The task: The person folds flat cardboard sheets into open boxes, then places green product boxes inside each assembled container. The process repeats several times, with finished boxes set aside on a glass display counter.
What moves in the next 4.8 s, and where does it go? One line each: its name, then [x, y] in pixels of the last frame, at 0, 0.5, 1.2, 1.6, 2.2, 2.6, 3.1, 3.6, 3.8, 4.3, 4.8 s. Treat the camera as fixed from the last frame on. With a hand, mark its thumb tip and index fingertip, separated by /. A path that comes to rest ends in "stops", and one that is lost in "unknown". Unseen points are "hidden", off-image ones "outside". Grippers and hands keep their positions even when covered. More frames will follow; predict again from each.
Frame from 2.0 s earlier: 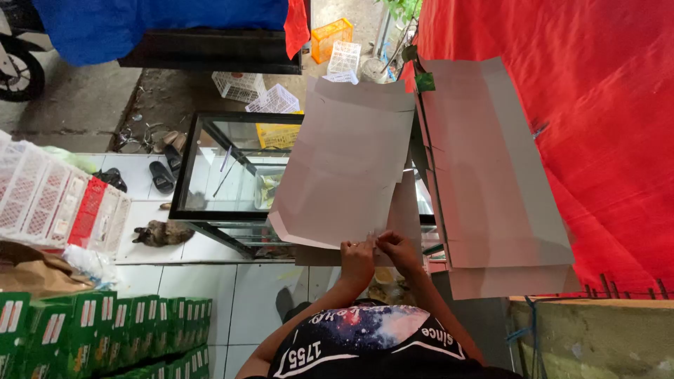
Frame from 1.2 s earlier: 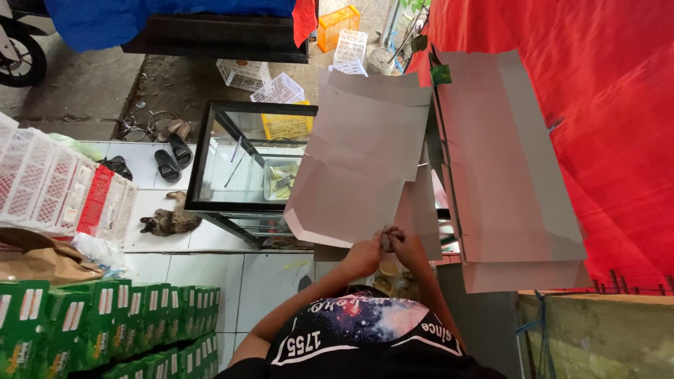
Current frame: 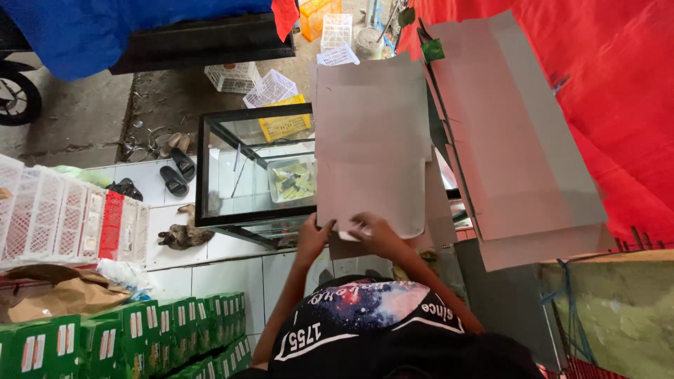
green bakery box (folding cardboard blank): [371, 153] [372, 149] [374, 154] [375, 152] [376, 150] [367, 158] [371, 166] [367, 216] [375, 227] [369, 186] [370, 181]
left hand: [333, 220]/[327, 215] [331, 224]/[333, 222] [347, 230]/[348, 236] [349, 231]/[342, 224] [345, 230]/[339, 229] [336, 188]/[311, 175] [345, 164]/[336, 151] [327, 213]/[329, 202] [347, 212]/[348, 200] [404, 189]/[402, 181] [399, 182]/[392, 175]
right hand: [350, 233]/[353, 223] [351, 228]/[350, 223] [355, 233]/[352, 228] [350, 222]/[348, 224] [356, 228]/[349, 225] [403, 175]/[414, 161] [402, 162]/[391, 168] [412, 219]/[412, 212] [408, 207]/[410, 199] [414, 197]/[410, 193] [408, 194]/[405, 195]

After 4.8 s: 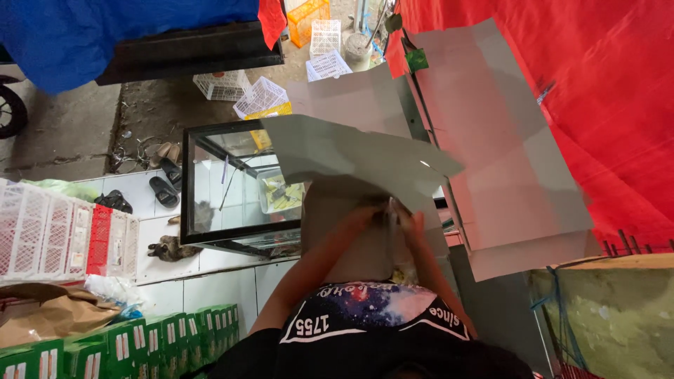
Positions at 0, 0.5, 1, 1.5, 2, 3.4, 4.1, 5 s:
green bakery box (folding cardboard blank): [356, 189] [358, 188] [363, 185] [365, 185] [373, 191] [375, 196] [376, 195] [357, 201]
left hand: [385, 190]/[378, 183] [334, 188]/[327, 185] [317, 204]/[319, 197] [321, 208]/[318, 205] [326, 202]/[325, 207] [333, 208]/[325, 209] [335, 205]/[325, 211] [346, 203]/[344, 197]
right hand: [394, 201]/[393, 202] [393, 202]/[398, 199] [337, 193]/[340, 192] [335, 194]/[337, 190] [416, 188]/[413, 182] [387, 204]/[396, 209] [452, 169]/[451, 163] [431, 200]/[435, 204]

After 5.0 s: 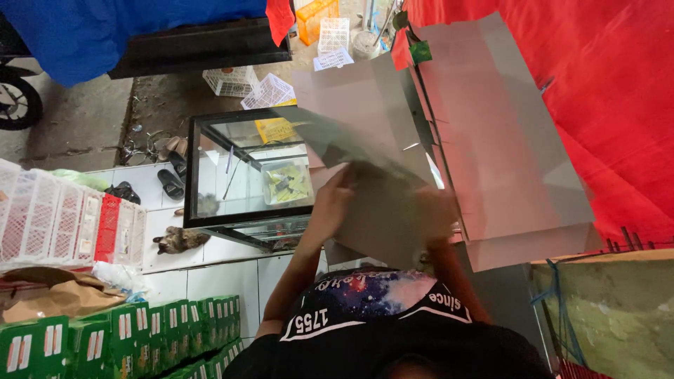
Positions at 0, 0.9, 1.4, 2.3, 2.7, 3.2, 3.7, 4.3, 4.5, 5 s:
green bakery box (folding cardboard blank): [369, 184] [332, 207] [334, 219] [370, 209] [371, 176] [397, 198] [415, 223] [413, 211] [415, 212] [420, 219]
left hand: [359, 184]/[356, 179] [366, 228]/[365, 218] [369, 258]/[371, 240] [298, 202]/[239, 198] [339, 205]/[343, 195] [336, 209]/[340, 205] [344, 212]/[346, 206] [359, 217]/[347, 209] [362, 225]/[354, 211] [364, 223]/[369, 220]
right hand: [443, 186]/[446, 190] [384, 231]/[395, 225] [402, 252]/[403, 246] [458, 216]/[459, 211] [390, 248]/[387, 240] [381, 221]/[381, 215] [361, 235]/[359, 223] [371, 225]/[373, 211] [379, 219]/[382, 204] [393, 230]/[405, 206]

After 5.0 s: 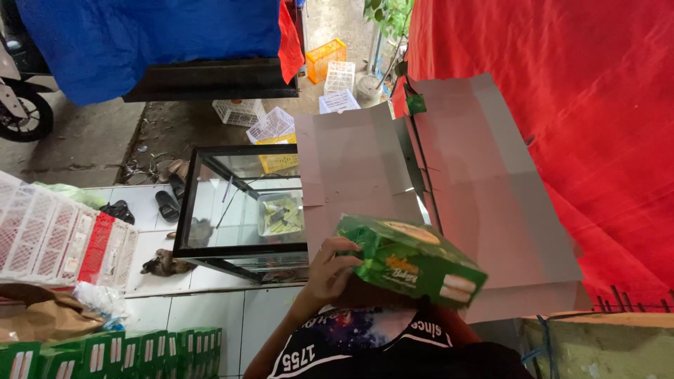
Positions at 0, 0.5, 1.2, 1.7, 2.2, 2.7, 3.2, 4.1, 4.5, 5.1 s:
green bakery box (folding cardboard blank): [409, 261] [367, 248] [353, 229] [351, 243] [347, 233] [347, 233] [341, 214] [286, 184] [226, 197] [222, 187]
flat cardboard box blank: [353, 168] [353, 168] [353, 168] [353, 168] [353, 168] [353, 168] [353, 168] [353, 168] [353, 168] [343, 181]
left hand: [351, 263]/[356, 261] [321, 243]/[315, 248] [299, 230]/[300, 206] [290, 234]/[276, 226] [317, 248]/[311, 231] [312, 242]/[304, 243] [322, 241]/[311, 225] [291, 232]/[274, 214] [253, 243]/[235, 221] [303, 252]/[283, 241]
right hand: [382, 270]/[394, 246] [360, 274]/[363, 240] [389, 212]/[386, 203] [390, 227]/[394, 218] [381, 220]/[389, 211] [390, 218]/[387, 212] [377, 238]/[391, 220] [405, 246]/[400, 240] [386, 259]/[394, 247] [379, 259]/[411, 238]

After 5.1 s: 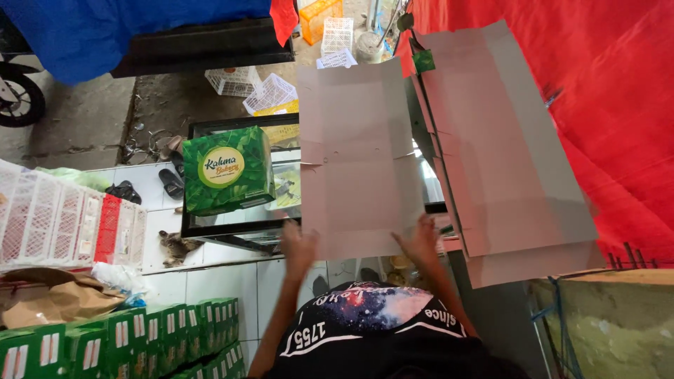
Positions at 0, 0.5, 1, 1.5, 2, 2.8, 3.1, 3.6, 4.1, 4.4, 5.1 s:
flat cardboard box blank: [360, 163] [360, 162] [381, 150] [368, 155] [368, 159] [375, 162] [377, 160] [380, 132] [514, 125] [465, 145] [365, 153]
stack of flat cardboard sheets: [360, 163] [360, 161] [381, 149] [368, 155] [369, 158] [377, 160] [378, 161] [367, 243] stops
left hand: [314, 231]/[293, 220] [342, 257]/[324, 233] [329, 241]/[323, 225] [330, 246]/[316, 222] [342, 250]/[315, 224] [331, 241]/[328, 228] [346, 229]/[346, 215] [370, 237]/[363, 210] [374, 227]/[359, 198] [372, 230]/[361, 201] [346, 231]/[339, 224]
right hand: [392, 235]/[425, 212] [417, 237]/[416, 228] [447, 217]/[452, 207] [414, 239]/[437, 219] [357, 258]/[359, 232] [352, 274]/[355, 234] [373, 234]/[376, 236] [438, 197]/[433, 196] [551, 223]/[575, 223] [405, 221]/[401, 218] [382, 243]/[388, 245]

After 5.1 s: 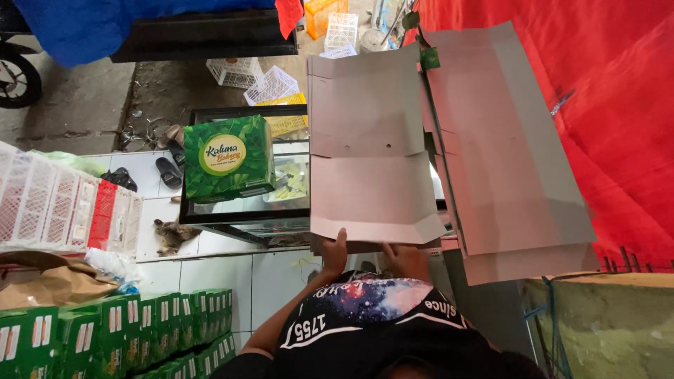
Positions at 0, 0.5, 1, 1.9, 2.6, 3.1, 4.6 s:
flat cardboard box blank: [370, 151] [359, 149] [353, 145] [375, 133] [361, 148] [373, 142] [356, 153]
left hand: [347, 228]/[339, 221] [334, 222]/[336, 211] [317, 210]/[311, 205] [345, 205]/[354, 200] [305, 215]/[294, 204] [315, 234]/[313, 222] [388, 226]/[387, 224]
right hand: [382, 242]/[387, 244] [409, 231]/[402, 215] [394, 208]/[399, 200] [426, 210]/[422, 204] [414, 218]/[412, 209] [437, 213]/[432, 202] [399, 211]/[396, 212]

